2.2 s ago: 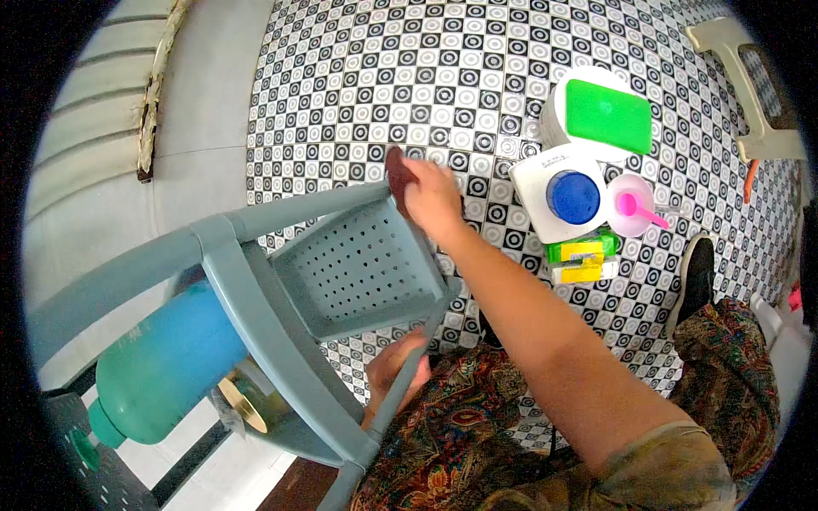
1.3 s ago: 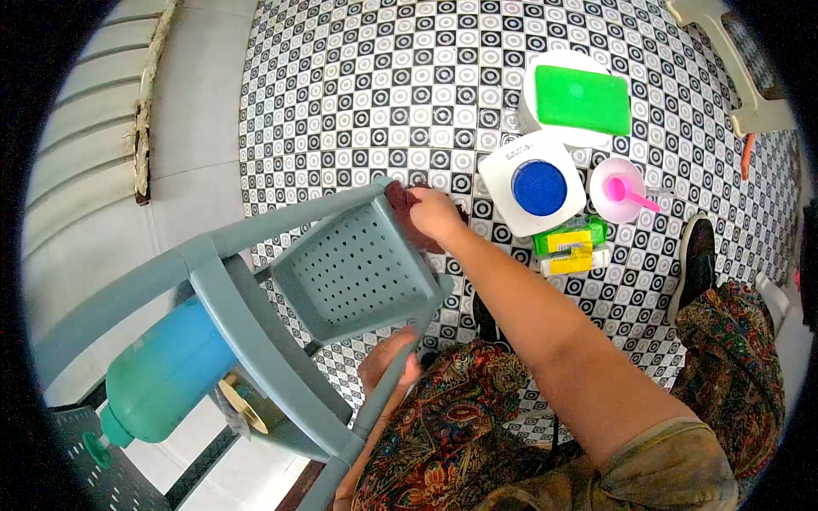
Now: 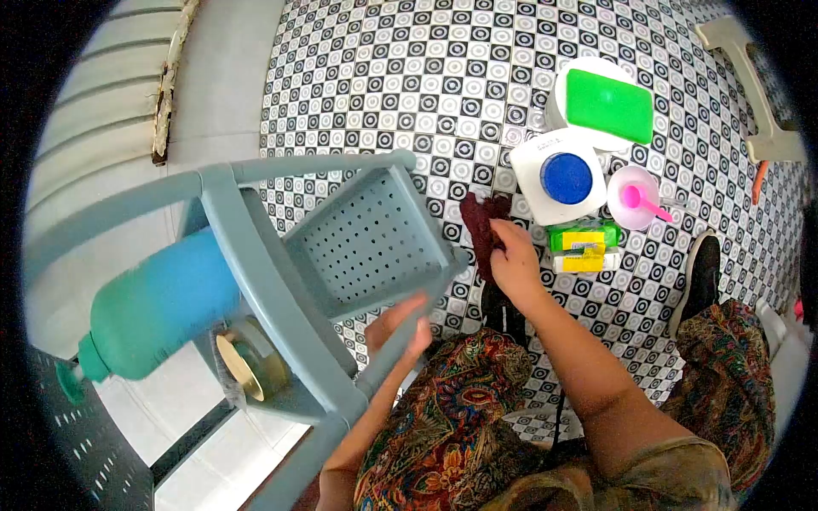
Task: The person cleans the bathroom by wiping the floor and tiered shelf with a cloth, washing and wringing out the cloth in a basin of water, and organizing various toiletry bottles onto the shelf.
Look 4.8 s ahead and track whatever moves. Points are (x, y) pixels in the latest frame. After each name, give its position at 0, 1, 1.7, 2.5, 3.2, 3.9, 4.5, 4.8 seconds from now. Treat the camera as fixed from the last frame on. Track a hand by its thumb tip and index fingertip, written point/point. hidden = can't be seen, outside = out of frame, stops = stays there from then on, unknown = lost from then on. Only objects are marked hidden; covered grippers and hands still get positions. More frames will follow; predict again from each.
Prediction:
dark red cloth: (483, 227) (492, 244) (512, 212) (451, 122) (507, 235) (495, 260) (439, 328) (417, 369)
blue-grey tiered plastic shelf: (256, 294) (247, 245) (270, 245) (267, 271) (277, 274) (254, 228) (186, 335) (186, 335)
left hand: (424, 317)/(418, 299) (477, 211)/(455, 176) (459, 223)/(456, 201) (459, 288)/(461, 269) (459, 300)/(451, 266) (452, 104)/(431, 114) (425, 340)/(453, 303) (405, 381)/(404, 343)
right hand: (499, 250)/(492, 220) (505, 262)/(497, 232) (527, 222)/(520, 188) (439, 163)/(427, 152) (524, 263)/(511, 237) (521, 266)/(501, 237) (458, 298)/(420, 301) (428, 371)/(420, 319)

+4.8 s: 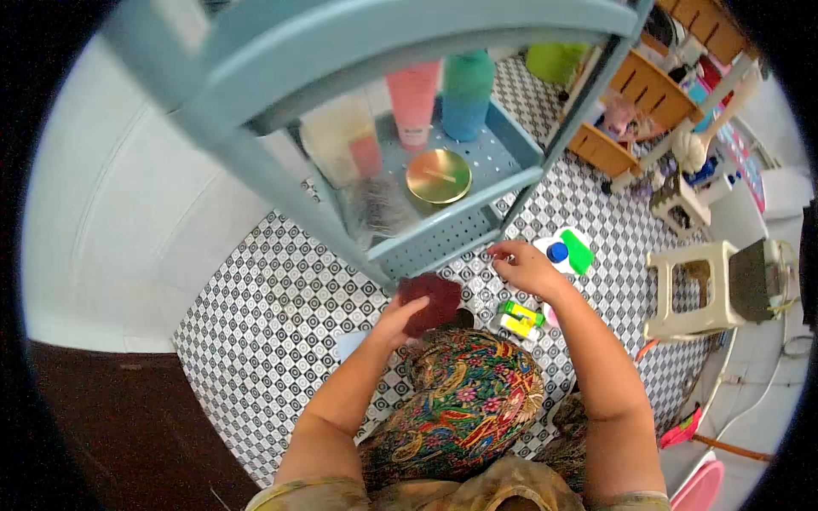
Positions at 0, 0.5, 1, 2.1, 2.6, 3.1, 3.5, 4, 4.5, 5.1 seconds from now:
dark red cloth: (431, 301) (335, 314) (335, 309) (383, 206) (389, 229) (362, 304) (368, 269) (384, 260) (376, 256) (367, 254)
blue-grey tiered plastic shelf: (415, 141) (414, 109) (402, 131) (408, 172) (410, 182) (417, 183) (416, 184) (409, 180) (406, 180) (413, 178)
left hand: (426, 299)/(427, 285) (327, 306)/(325, 299) (331, 302)/(327, 298) (406, 209)/(405, 195) (405, 251)/(402, 236) (388, 303)/(384, 302) (375, 269)/(363, 266) (386, 251)/(376, 255) (386, 245)/(373, 251) (368, 248)/(360, 241)
right hand: (493, 267)/(492, 252) (299, 245)/(318, 204) (326, 236)/(334, 250) (403, 245)/(425, 267) (407, 245)/(427, 269) (419, 250)/(430, 268) (413, 249)/(424, 270) (406, 255)/(426, 271) (401, 254)/(421, 270) (408, 256)/(424, 270)

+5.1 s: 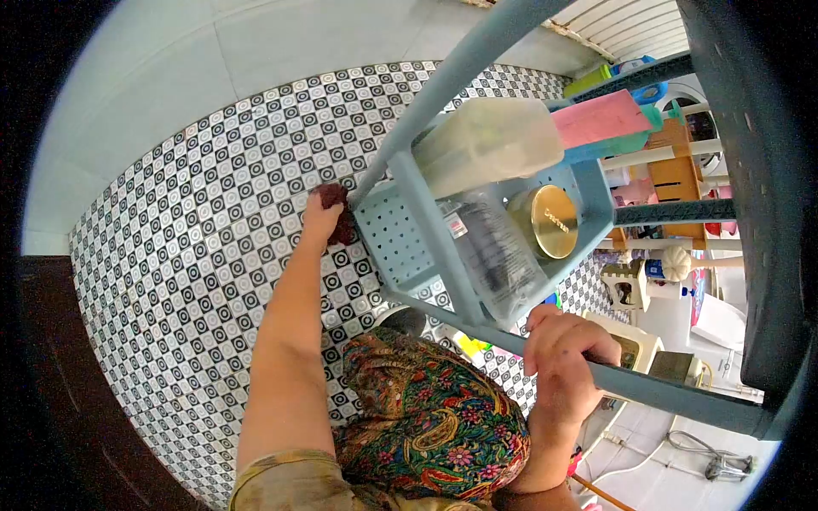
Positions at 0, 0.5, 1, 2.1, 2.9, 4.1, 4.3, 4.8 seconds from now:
dark red cloth: (335, 211) (350, 188) (335, 191) (326, 222) (324, 212) (328, 188) (328, 192) (319, 231)
blue-grey tiered plastic shelf: (537, 204) (523, 190) (503, 189) (486, 193) (481, 193) (497, 202) (487, 197) (511, 209)
left hand: (340, 205)/(331, 191) (376, 176)/(372, 178) (329, 166)/(327, 175) (317, 204)/(316, 196) (340, 234)/(341, 214) (351, 175)/(355, 184) (347, 184)/(347, 188) (328, 227)/(326, 221)
right hand: (555, 349)/(559, 367) (559, 336)/(559, 364) (558, 338)/(554, 360) (561, 338)/(555, 363) (553, 332)/(554, 361) (563, 333)/(562, 358) (553, 332)/(556, 357) (591, 339)/(586, 367)

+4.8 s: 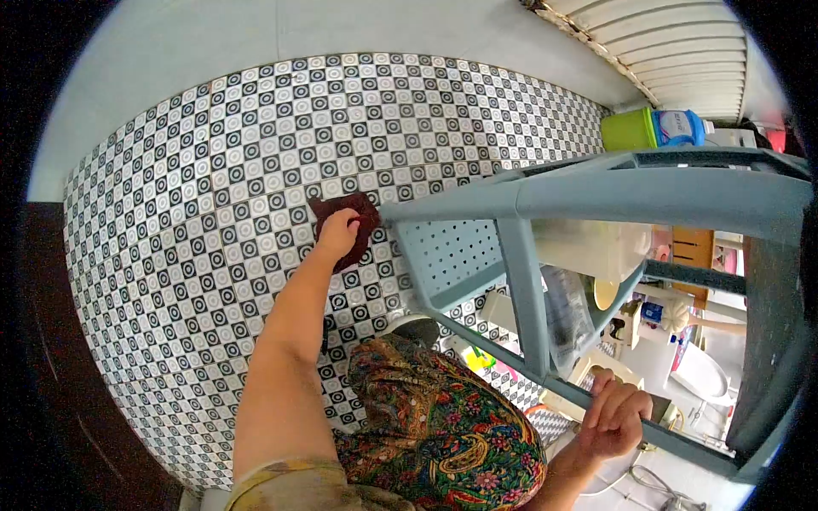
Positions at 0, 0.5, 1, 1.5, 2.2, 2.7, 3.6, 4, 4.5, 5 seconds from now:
dark red cloth: (348, 225) (345, 220) (393, 205) (490, 173) (442, 222) (483, 170) (395, 245) (392, 252) (285, 255) (290, 274)
blue-grey tiered plastic shelf: (588, 275) (609, 282) (603, 278) (616, 280) (601, 282) (609, 271) (597, 284) (624, 272) (650, 275) (613, 211)
left hand: (358, 222)/(357, 215) (367, 238)/(362, 219) (400, 213)/(396, 182) (503, 201)/(508, 179) (447, 230)/(464, 213) (505, 195)/(510, 176) (387, 258)/(391, 235) (385, 288)/(394, 264) (267, 291)/(263, 265) (273, 295)/(270, 265)
right hand: (633, 405)/(620, 425) (651, 418)/(639, 423) (648, 413)/(641, 420) (644, 423)/(645, 412) (638, 427)/(640, 418) (656, 395)/(642, 414) (637, 428)/(647, 403) (643, 409)/(638, 413) (642, 409)/(639, 415) (630, 361)/(620, 364)

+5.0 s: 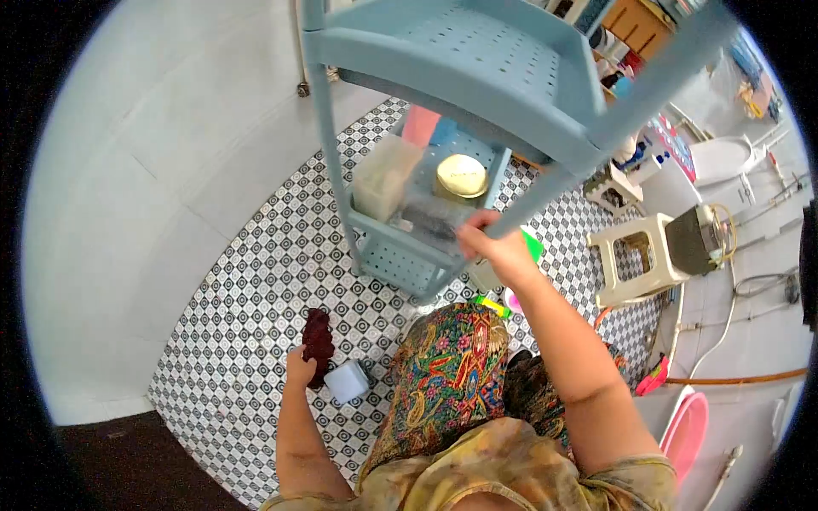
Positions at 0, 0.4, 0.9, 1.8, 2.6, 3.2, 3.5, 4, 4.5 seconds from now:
dark red cloth: (317, 345) (320, 349) (353, 307) stops
blue-grey tiered plastic shelf: (447, 147) (383, 109) (385, 180) stops
white jug with blue cap: (487, 272) (487, 272) (487, 272) (487, 272) (448, 239) (425, 200) (425, 191) (423, 187) (434, 186)
left hand: (312, 361)/(302, 347) (313, 343)/(305, 327) (348, 325)/(346, 322) (485, 292)/(477, 254) (458, 250)/(432, 225) (432, 214)/(409, 188) (425, 187)/(405, 179) (418, 178)/(401, 174) (486, 249)/(489, 231)
right hand: (460, 232)/(466, 238) (347, 209)/(357, 213) (454, 265)/(456, 237) (658, 289)/(657, 281) (641, 287)/(637, 283) (617, 279)/(616, 275) (611, 279)/(612, 279) (602, 283)/(601, 278) (598, 288)/(596, 280)

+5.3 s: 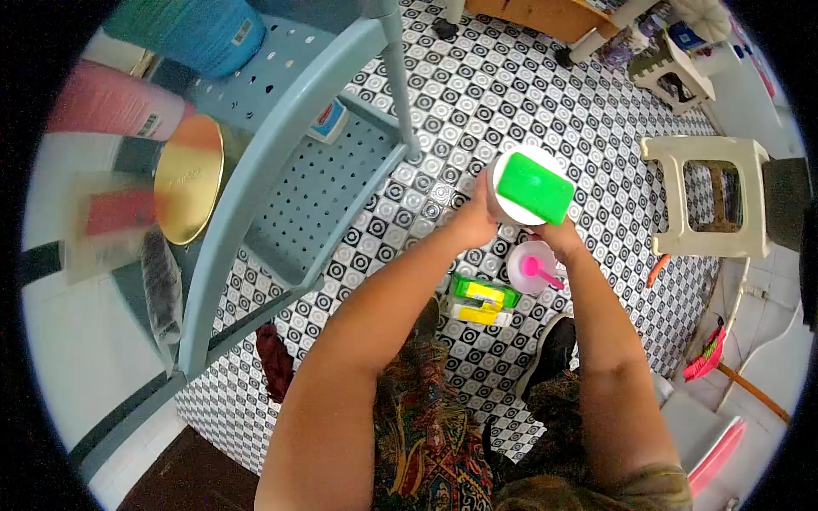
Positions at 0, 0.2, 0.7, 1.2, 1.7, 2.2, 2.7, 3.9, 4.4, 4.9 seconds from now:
white tub with green box on top: (529, 188) (523, 190) (478, 211) (341, 213) (281, 216) (277, 216) (262, 215) (269, 215) stops
pair of green and white bottles with yellow tops: (482, 301) (482, 301) (482, 301) (482, 301) (482, 301) (482, 301) (482, 301) (466, 297) (303, 169) (291, 172)
left hand: (491, 221)/(479, 171) (486, 230)/(473, 174) (452, 263)/(425, 203) (348, 294)/(331, 237) (299, 263)/(276, 232) (311, 269)/(293, 249) (322, 274)/(310, 255) (341, 268)/(342, 268) (323, 271)/(325, 273) (319, 263)/(320, 263)
right hand: (526, 219)/(527, 206) (521, 223)/(521, 211) (488, 230)/(492, 200) (372, 220)/(365, 162) (295, 211)/(284, 177) (307, 224)/(315, 192) (277, 235)/(294, 204) (480, 318)/(477, 266) (307, 194)/(318, 150) (299, 198)/(311, 156)

